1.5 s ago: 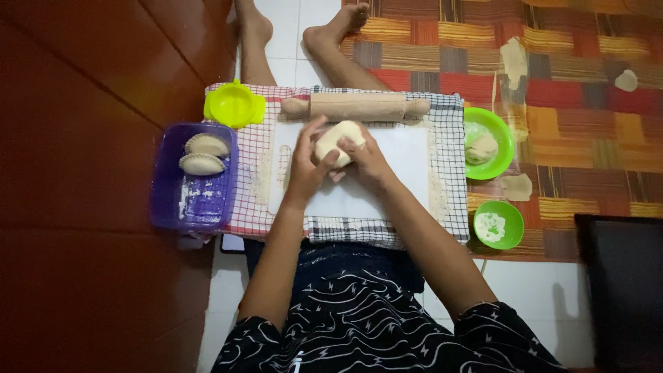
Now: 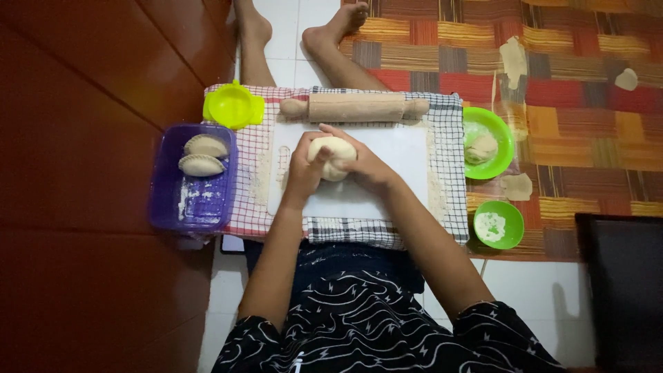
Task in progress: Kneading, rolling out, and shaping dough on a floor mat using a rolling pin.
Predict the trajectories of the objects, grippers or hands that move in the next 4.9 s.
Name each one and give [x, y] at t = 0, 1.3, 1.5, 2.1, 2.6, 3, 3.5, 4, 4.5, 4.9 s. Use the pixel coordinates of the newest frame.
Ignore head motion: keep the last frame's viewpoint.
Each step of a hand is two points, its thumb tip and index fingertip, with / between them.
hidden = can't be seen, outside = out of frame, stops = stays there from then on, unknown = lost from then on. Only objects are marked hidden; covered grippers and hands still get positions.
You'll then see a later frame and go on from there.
large cream-colored dough ball: [333, 157] [314, 161] [316, 160] [328, 151] [335, 153] [348, 159] [337, 166] [337, 163] [329, 165] [314, 156]
left hand: [330, 146]/[328, 138] [304, 136]/[314, 138] [300, 133]/[320, 132] [308, 148]/[320, 124] [327, 168]/[313, 112] [331, 164]/[324, 115] [350, 173]/[341, 136] [332, 174]/[320, 123] [339, 158]/[338, 143] [305, 143]/[313, 128]
right hand: [333, 169]/[322, 127] [331, 190]/[319, 128] [331, 194]/[321, 124] [334, 159]/[333, 122] [350, 143]/[335, 118] [363, 139]/[338, 134] [347, 145]/[327, 144] [356, 138]/[327, 126] [348, 149]/[330, 123] [331, 163]/[324, 134]

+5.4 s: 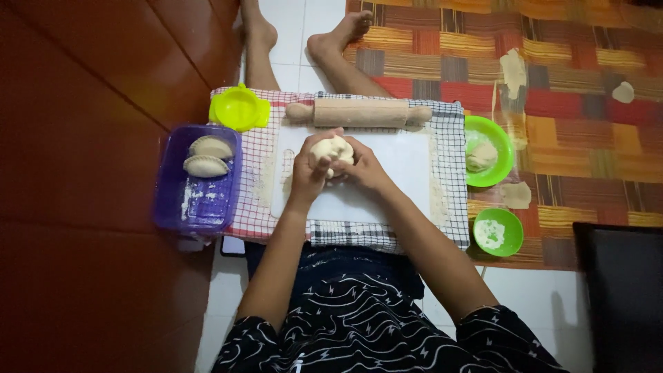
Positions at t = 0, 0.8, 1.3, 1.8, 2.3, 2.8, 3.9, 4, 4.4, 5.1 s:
large cream-colored dough ball: [331, 156] [311, 157] [328, 161] [333, 165] [316, 166] [324, 170] [333, 171] [333, 170] [306, 152] [351, 148]
left hand: [331, 161]/[335, 132] [273, 134]/[309, 129] [301, 132]/[334, 131] [319, 141]/[340, 135] [292, 136]/[320, 139] [304, 144]/[330, 147] [324, 150]/[345, 148] [327, 150]/[345, 147] [268, 140]/[290, 121] [333, 144]/[343, 125]
right hand: [328, 167]/[327, 141] [336, 170]/[323, 142] [332, 178]/[329, 152] [331, 173]/[329, 149] [337, 170]/[322, 151] [329, 184]/[324, 148] [333, 175]/[334, 169] [333, 176]/[335, 169] [335, 185]/[324, 134] [352, 143]/[350, 116]

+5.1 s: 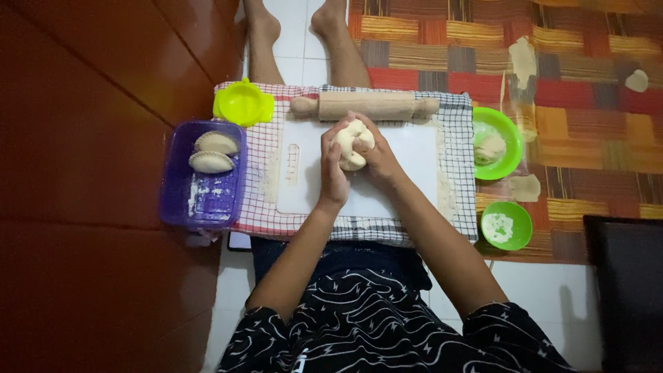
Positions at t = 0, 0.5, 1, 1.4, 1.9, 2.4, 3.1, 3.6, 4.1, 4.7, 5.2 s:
large cream-colored dough ball: [353, 145] [356, 147] [352, 146] [343, 148] [353, 150] [348, 144] [366, 143] [364, 136] [359, 139] [374, 161] [406, 148]
left hand: [335, 141]/[345, 122] [386, 164]/[349, 122] [379, 166]/[338, 123] [356, 147]/[335, 137] [359, 171]/[340, 126] [360, 158]/[338, 128] [386, 160]/[358, 125] [379, 148]/[355, 123] [375, 153]/[350, 125] [330, 133]/[344, 124] [297, 118]/[331, 96]
right hand: [354, 140]/[352, 113] [376, 122]/[348, 116] [382, 120]/[350, 126] [361, 130]/[347, 134] [374, 123]/[348, 128] [353, 129]/[342, 133] [384, 124]/[362, 118] [391, 114]/[356, 118] [373, 127]/[355, 120] [378, 147]/[376, 135] [367, 151]/[373, 117]

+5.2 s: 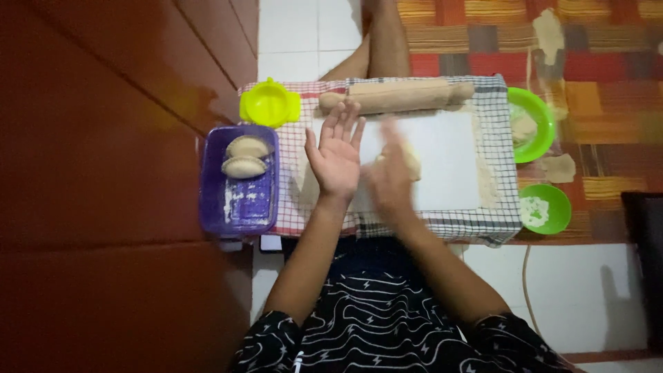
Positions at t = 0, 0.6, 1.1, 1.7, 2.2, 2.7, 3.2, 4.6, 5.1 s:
left hand: [306, 128]/[339, 104] [323, 129]/[319, 104] [323, 129]/[314, 106] [347, 146]/[332, 134] [322, 143]/[342, 144] [336, 153]/[332, 136] [322, 126]/[306, 107] [351, 155]/[344, 127] [324, 112]/[332, 105]
right hand: [376, 160]/[381, 124] [336, 130]/[327, 111] [341, 124]/[325, 104] [378, 119]/[351, 76] [352, 143]/[344, 81] [393, 109]/[359, 73] [361, 119]/[345, 73] [371, 114]/[355, 86] [397, 132]/[379, 93]

